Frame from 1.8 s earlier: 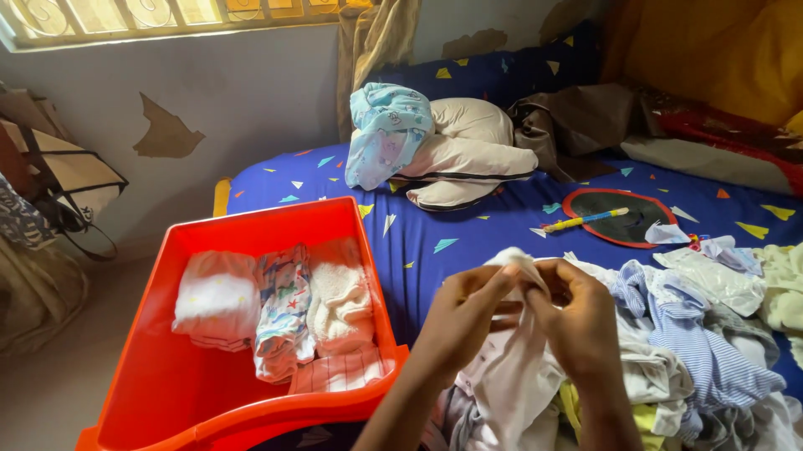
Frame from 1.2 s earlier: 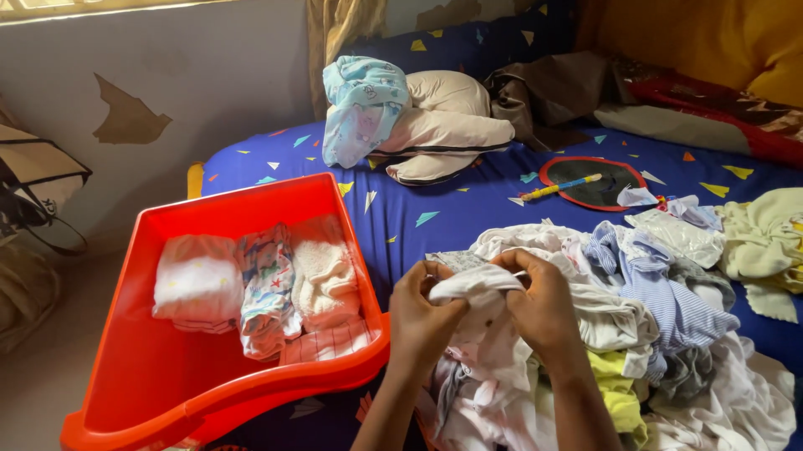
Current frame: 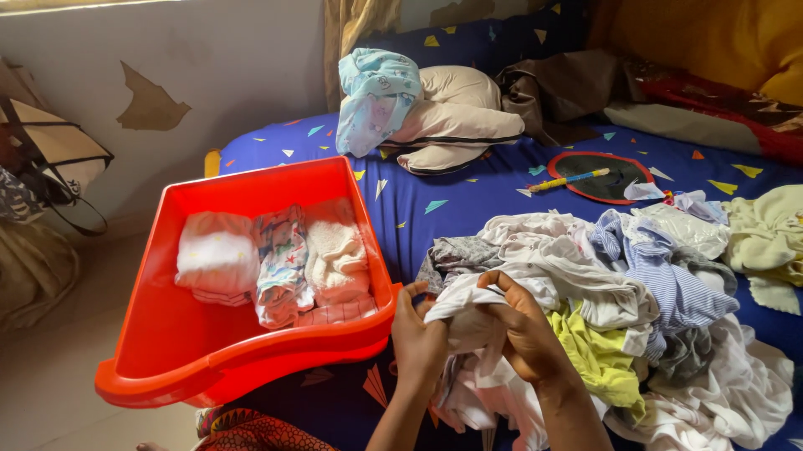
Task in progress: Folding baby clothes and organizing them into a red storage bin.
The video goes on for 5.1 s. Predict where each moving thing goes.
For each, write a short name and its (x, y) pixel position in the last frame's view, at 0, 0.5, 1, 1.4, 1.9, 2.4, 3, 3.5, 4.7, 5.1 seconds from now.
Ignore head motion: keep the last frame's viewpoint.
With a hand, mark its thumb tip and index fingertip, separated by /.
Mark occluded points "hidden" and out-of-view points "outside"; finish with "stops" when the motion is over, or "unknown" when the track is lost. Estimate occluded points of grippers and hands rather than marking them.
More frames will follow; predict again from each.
white patterned baby shirt: (477, 338) (479, 347) (503, 323) (545, 301) (519, 339) (480, 360) (477, 349) (472, 349) (501, 319) (549, 283)
left hand: (443, 311)/(428, 286) (462, 307)/(456, 277) (486, 335)/(473, 283) (452, 309)/(445, 295) (451, 276)/(458, 290) (440, 306)/(437, 286) (438, 303)/(441, 285) (446, 306)/(432, 279) (460, 275)/(453, 248) (510, 291)/(500, 246)
right hand: (481, 300)/(480, 286) (486, 303)/(473, 289) (561, 257)/(552, 263) (631, 217)/(643, 210) (544, 274)/(554, 234) (465, 326)/(464, 297) (473, 299)/(464, 280) (489, 309)/(460, 274) (547, 156)/(542, 160) (701, 64)/(666, 77)

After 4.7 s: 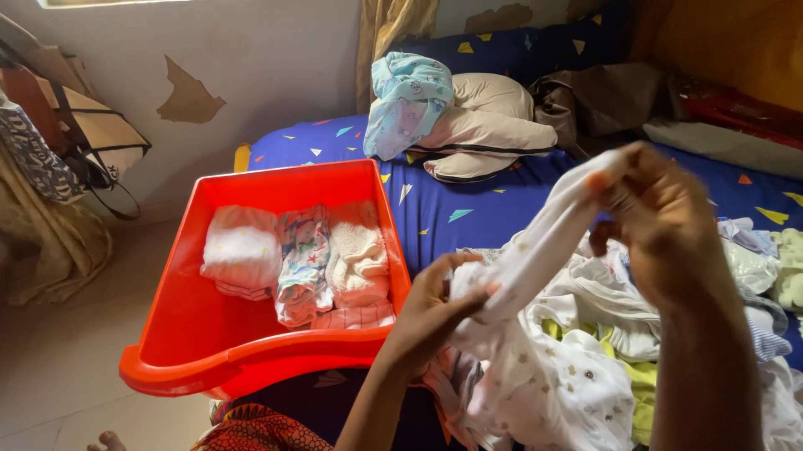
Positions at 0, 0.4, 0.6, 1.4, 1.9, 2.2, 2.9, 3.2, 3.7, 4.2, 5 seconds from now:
white patterned baby shirt: (533, 345) (588, 311) (632, 313) (510, 305) (548, 282) (541, 273) (551, 252) (576, 193) (596, 209) (571, 263) (537, 263)
left hand: (492, 293)/(484, 264) (543, 315)/(534, 266) (579, 304)/(596, 274) (502, 234)/(496, 213) (470, 232)/(449, 218) (472, 214)/(469, 195) (476, 180)/(479, 163) (488, 100)/(503, 66) (525, 123)/(491, 111) (524, 176)/(492, 170) (554, 167)/(536, 199)
right hand: (599, 178)/(592, 181) (784, 90)/(740, 102) (787, 131)/(762, 130) (577, 217)/(584, 201) (663, 161)/(656, 148) (634, 160)/(614, 152) (684, 183)/(673, 156) (764, 135)/(741, 105) (736, 119)/(740, 114) (684, 151)/(663, 151) (572, 145)/(565, 152)

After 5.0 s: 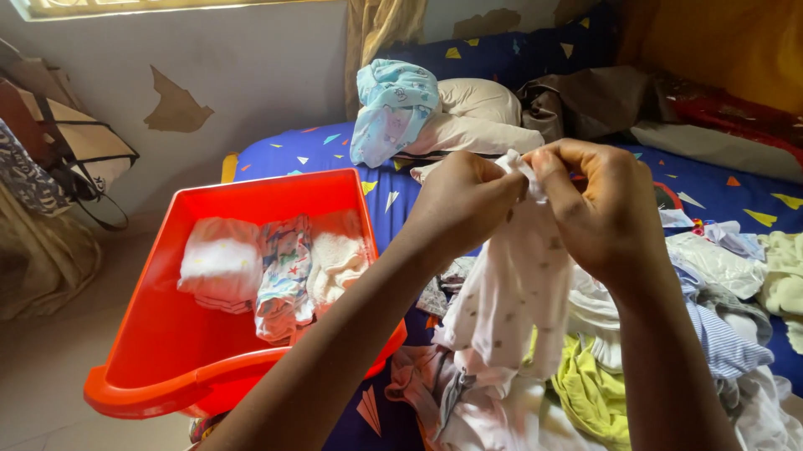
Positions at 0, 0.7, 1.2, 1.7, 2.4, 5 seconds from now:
white patterned baby shirt: (508, 276) (478, 282) (490, 263) (512, 273) (515, 245) (493, 351)
left hand: (522, 179)/(507, 211) (495, 209)/(484, 210) (460, 193)/(487, 213) (475, 183)/(487, 218) (530, 204)/(512, 171) unknown
right hand: (536, 158)/(532, 164) (495, 201)/(504, 198) (530, 217)/(528, 203) (526, 157)/(520, 142) (522, 216)/(529, 172) (526, 316)/(527, 302)

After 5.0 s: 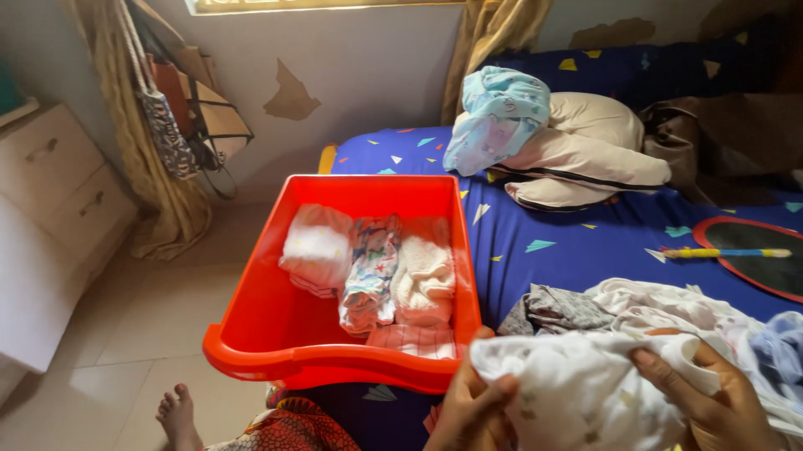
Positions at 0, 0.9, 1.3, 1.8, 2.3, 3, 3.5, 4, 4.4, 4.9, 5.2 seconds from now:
white patterned baby shirt: (583, 388) (333, 266) (311, 271) (293, 215) (309, 248) (310, 287) (306, 295) (307, 313) (314, 319) (322, 305) (322, 305)
right hand: (632, 360)/(632, 344) (365, 262)/(375, 216) (291, 255)/(294, 172) (286, 207)/(285, 185) (325, 190)/(316, 218) (304, 254)/(306, 251) (300, 286)/(295, 277) (321, 311)/(298, 289) (319, 317)/(307, 304) (338, 279)/(337, 279) (441, 324)/(439, 317)

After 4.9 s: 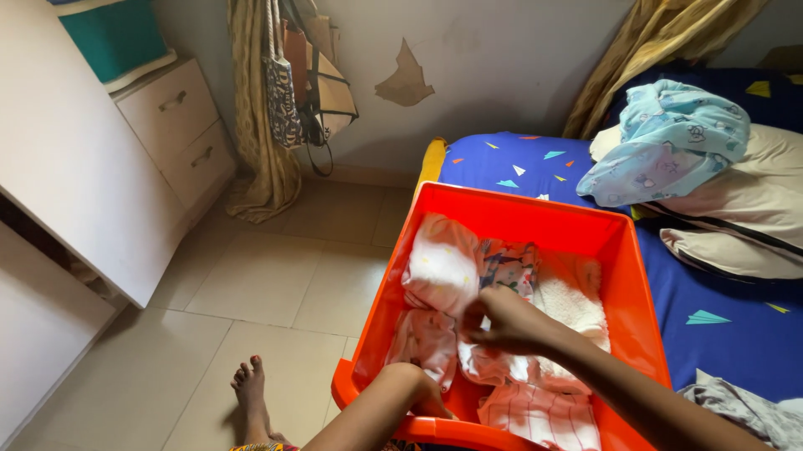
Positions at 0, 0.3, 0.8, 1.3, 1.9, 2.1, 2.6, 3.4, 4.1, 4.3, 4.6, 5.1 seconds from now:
white patterned baby shirt: (423, 345) (423, 345) (423, 345) (441, 376) (413, 389) (413, 389) hidden hidden hidden hidden hidden hidden
folded pink striped garment: (540, 416) (540, 416) (514, 413) (542, 422) (478, 321) (455, 305) (427, 357) (409, 356) stops
right hand: (472, 342)/(469, 340) (564, 407)/(560, 396) (557, 449)/(556, 422) (568, 436)/(558, 371) (501, 326)/(473, 293) (476, 285)/(461, 269) (429, 331)/(431, 321) (413, 378)/(401, 329) outside outside outside outside

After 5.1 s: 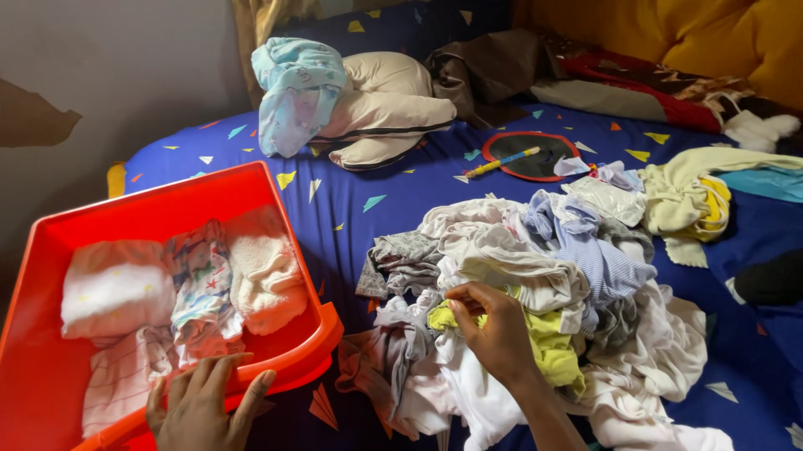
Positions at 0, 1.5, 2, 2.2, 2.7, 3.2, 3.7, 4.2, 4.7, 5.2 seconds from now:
off-white onesie with cartoon print: (521, 269) (518, 265) (541, 253) (541, 257) (493, 189) (434, 289) (423, 302) (396, 314) (430, 289) (379, 241)
left hand: (269, 381)/(240, 352) (423, 382)/(411, 350) unknown
right hand: (452, 303)/(450, 297) (518, 266)/(528, 241) (491, 253)/(489, 231) (493, 251)/(490, 231) (524, 110)/(521, 85) (535, 298)/(509, 255) (466, 251)/(461, 225) (444, 325)/(437, 300) (445, 194)/(438, 182) (489, 91)/(488, 92)

